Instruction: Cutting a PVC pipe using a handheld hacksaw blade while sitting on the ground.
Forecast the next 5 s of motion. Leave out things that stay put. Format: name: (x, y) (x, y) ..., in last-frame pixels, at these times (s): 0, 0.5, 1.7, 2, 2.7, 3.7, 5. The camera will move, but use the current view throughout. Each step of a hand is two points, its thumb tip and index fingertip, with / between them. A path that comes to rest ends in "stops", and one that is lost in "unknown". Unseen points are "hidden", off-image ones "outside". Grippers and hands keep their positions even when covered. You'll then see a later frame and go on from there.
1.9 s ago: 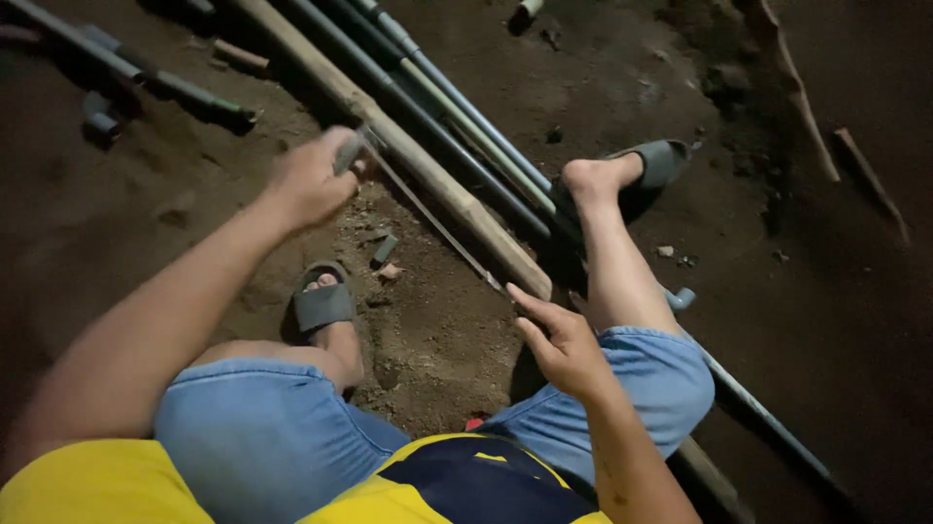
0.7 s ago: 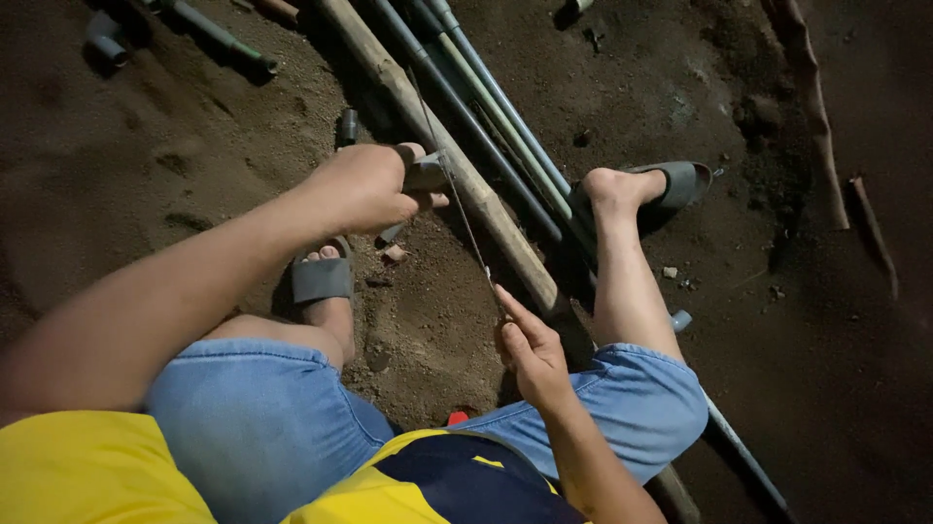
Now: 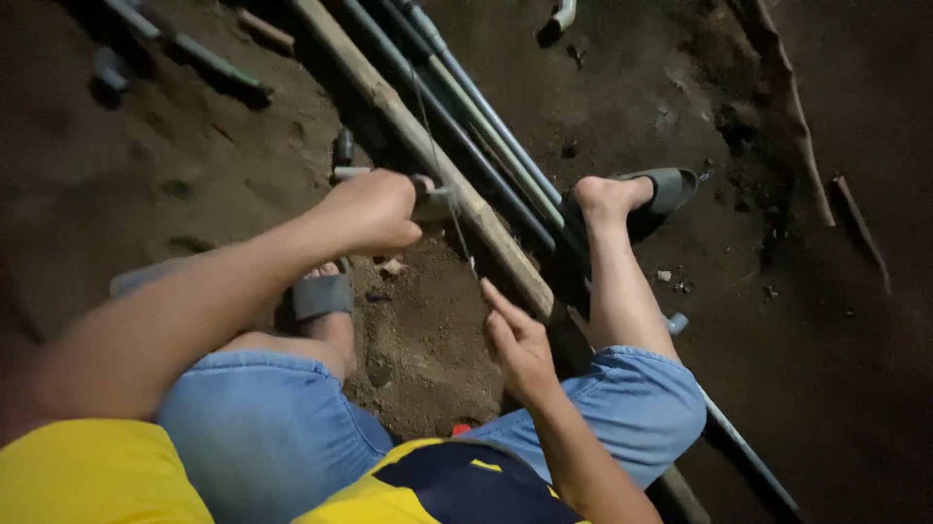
hand saw blade: (452, 208) (452, 232) (438, 232) (441, 235) (452, 210) (472, 225) (491, 238)
gray PVC pipe: (427, 205) (418, 196) (393, 173) (402, 179) (431, 202) (423, 162) (405, 150)
left hand: (399, 234)/(383, 244) (402, 225)/(386, 228) (406, 195)/(387, 190) (415, 202)/(396, 197) (409, 230)/(395, 231) (431, 187)/(421, 178) (413, 179)/(425, 165)
right hand: (493, 321)/(484, 285) (491, 327)/(481, 295) (496, 343)/(486, 311) (492, 351)/(483, 318) (504, 322)/(496, 290) (514, 335)/(506, 303) (560, 339)/(548, 309)

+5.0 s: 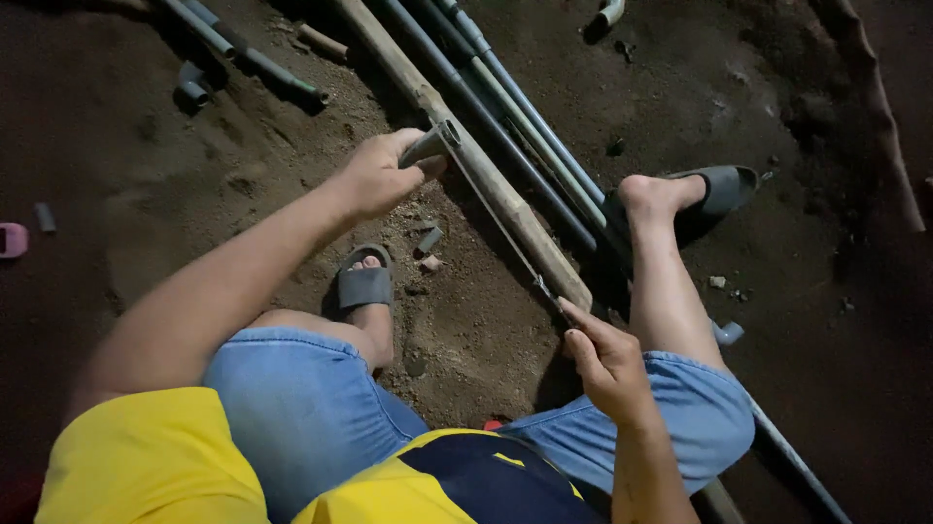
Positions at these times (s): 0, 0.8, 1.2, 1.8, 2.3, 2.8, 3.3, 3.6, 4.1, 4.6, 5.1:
hand saw blade: (506, 233) (503, 238) (574, 196) (481, 222) (480, 224) (469, 220) (460, 216) (438, 239) (509, 199) (501, 202) (466, 228)
gray PVC pipe: (421, 148) (427, 162) (390, 223) (388, 232) (386, 238) (434, 178) (420, 165) (405, 155) (427, 194) (438, 188) (427, 185)
left hand: (429, 176)/(441, 163) (438, 170)/(424, 198) (447, 158)/(445, 191) (438, 172)/(438, 201) (432, 185)/(441, 201) (454, 208)/(436, 184) (416, 193)/(409, 185) (426, 176)/(407, 170) (452, 223)/(430, 227) (465, 228)/(451, 213) (425, 213)/(426, 200)
right hand: (575, 334)/(563, 304) (570, 353)/(562, 310) (589, 334)/(600, 294) (537, 341)/(532, 295) (541, 341)/(533, 285) (534, 332)/(516, 284) (515, 328)/(509, 289) (500, 336)/(493, 300) (530, 313)/(532, 269) (526, 323)/(527, 282) (520, 335)/(517, 295)

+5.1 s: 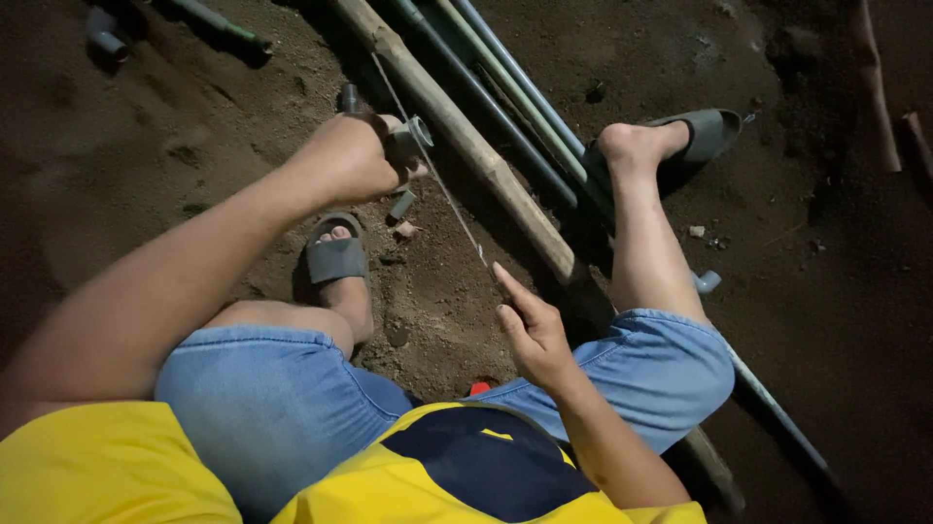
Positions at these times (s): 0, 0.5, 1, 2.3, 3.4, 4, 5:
hand saw blade: (446, 194) (437, 179) (433, 173) (450, 199) (446, 197) (437, 205) (450, 190)
gray PVC pipe: (401, 146) (404, 150) (388, 123) (424, 178) (426, 183) (401, 159) (442, 204)
left hand: (400, 178)/(400, 163) (397, 174)/(401, 163) (385, 151)/(389, 143) (420, 208)/(421, 194) (409, 198)/(422, 193) (402, 183)/(407, 175) (429, 220)/(421, 222)
right hand: (507, 307)/(503, 265) (501, 299)/(493, 258) (500, 301)/(492, 260) (495, 303)/(486, 264) (489, 301)/(479, 276) (495, 315)/(485, 289) (482, 299)/(471, 285)

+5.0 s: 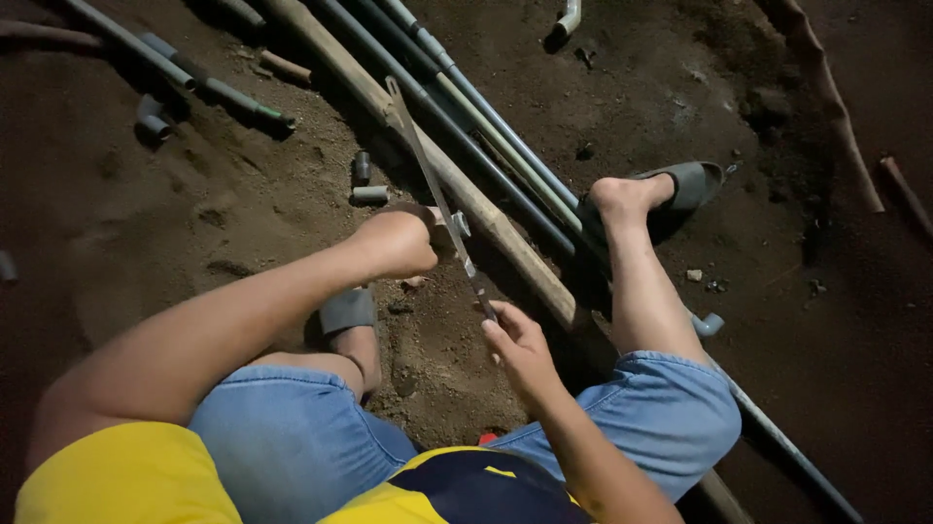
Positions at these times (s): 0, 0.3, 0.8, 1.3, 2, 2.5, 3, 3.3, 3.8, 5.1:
gray PVC pipe: (440, 234) (432, 215) (431, 231) (414, 204) (419, 211) (403, 202) (424, 220) (428, 211) (423, 186) (415, 203)
left hand: (428, 250)/(422, 253) (416, 238)/(433, 203) (415, 254)/(421, 238) (407, 239)/(406, 215) (398, 234)/(415, 219) (419, 222)/(400, 215) (408, 239)/(415, 231) (418, 235)/(420, 225) (432, 211)/(422, 195) (411, 235)/(402, 230)
right hand: (484, 322)/(472, 309) (496, 334)/(480, 328) (485, 325)/(463, 320) (489, 332)/(472, 326) (483, 331)/(466, 325) (484, 330)/(466, 325) (483, 325)/(464, 316) (489, 322)/(473, 315) (503, 329)/(486, 320) (495, 331)/(478, 331)

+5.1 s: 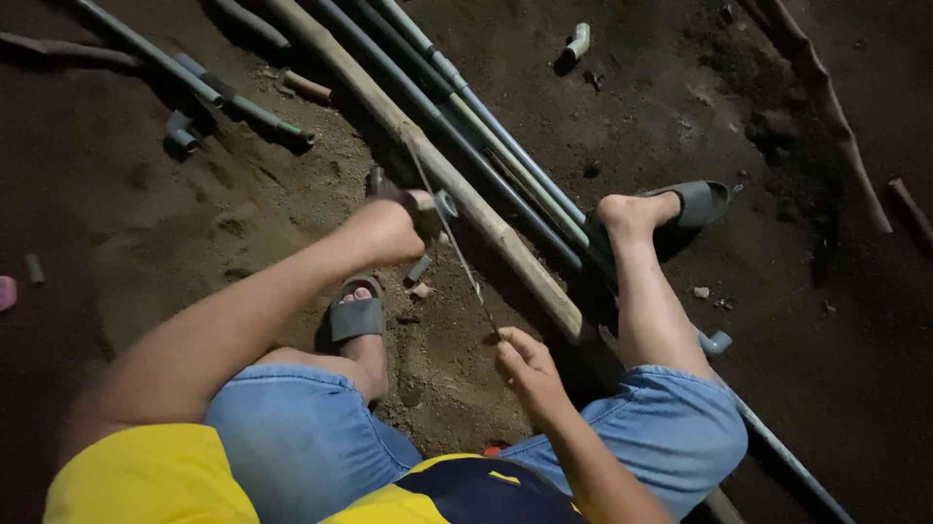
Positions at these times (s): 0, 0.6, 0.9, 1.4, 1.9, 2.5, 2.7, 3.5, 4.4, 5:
hand saw blade: (453, 242) (428, 244) (446, 237) (449, 231) (444, 232) (452, 237) (457, 227) (448, 228) (422, 221) (435, 227)
gray PVC pipe: (430, 217) (413, 198) (415, 198) (415, 189) (416, 201) (417, 193) (443, 223) (416, 192) (387, 187) (396, 178)
left hand: (425, 247)/(416, 243) (431, 216)/(420, 212) (421, 228)/(409, 217) (424, 207)/(410, 198) (421, 228)/(398, 211) (411, 224)/(407, 202) (430, 247)/(416, 244) (408, 224)/(404, 200) (376, 212)/(376, 199) (389, 216)/(373, 204)
right hand: (502, 345)/(485, 344) (487, 342)/(473, 340) (495, 322)/(478, 328) (503, 332)/(486, 335) (497, 331)/(480, 337) (501, 334)/(490, 339) (495, 324)/(480, 330) (494, 321)/(483, 327) (473, 307)/(466, 317) (490, 336)/(507, 279)

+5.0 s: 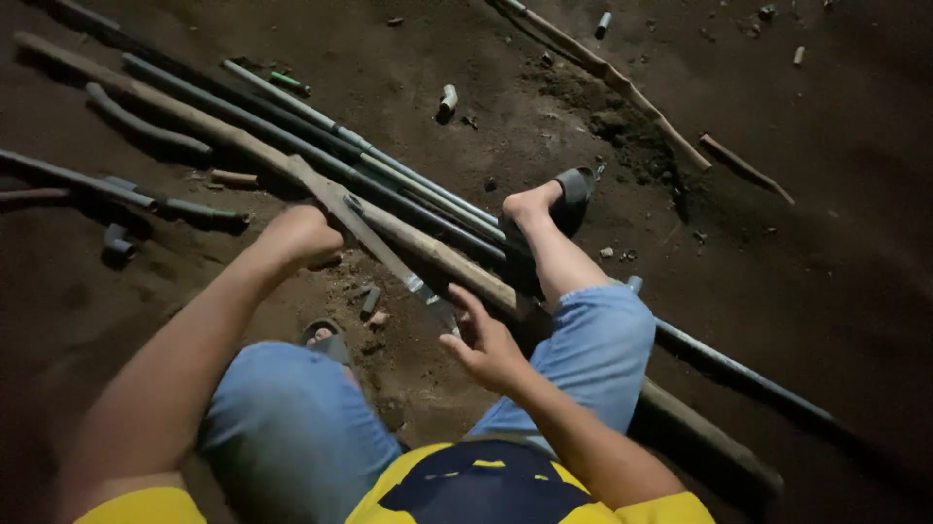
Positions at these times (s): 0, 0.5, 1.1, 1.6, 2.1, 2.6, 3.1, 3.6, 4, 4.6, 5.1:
hand saw blade: (379, 250) (385, 248) (407, 265) (412, 268) (407, 256) (404, 239) (393, 229) (407, 221) (399, 214) (392, 235) (392, 271)
gray PVC pipe: (341, 218) (359, 224) (372, 238) (373, 230) (373, 229) (368, 207) (359, 206) (394, 217) (385, 212) (375, 233) (358, 251)
left hand: (338, 250)/(326, 245) (362, 259)/(344, 256) (379, 262)/(374, 248) (387, 252)/(364, 254) (360, 254)/(347, 253) (354, 235)/(343, 236) (348, 238)/(341, 240) (379, 248)/(366, 246) (379, 243)/(363, 242) (366, 261)/(356, 263) (358, 273)/(339, 275)
right hand: (446, 337)/(451, 284) (464, 356)/(450, 299) (466, 343)/(458, 307) (479, 354)/(459, 314) (476, 339)/(452, 293) (468, 323)/(445, 283) (465, 315)/(444, 276) (457, 308)/(443, 264) (449, 317)/(444, 263) (435, 338)/(433, 278) (437, 354)/(428, 299)

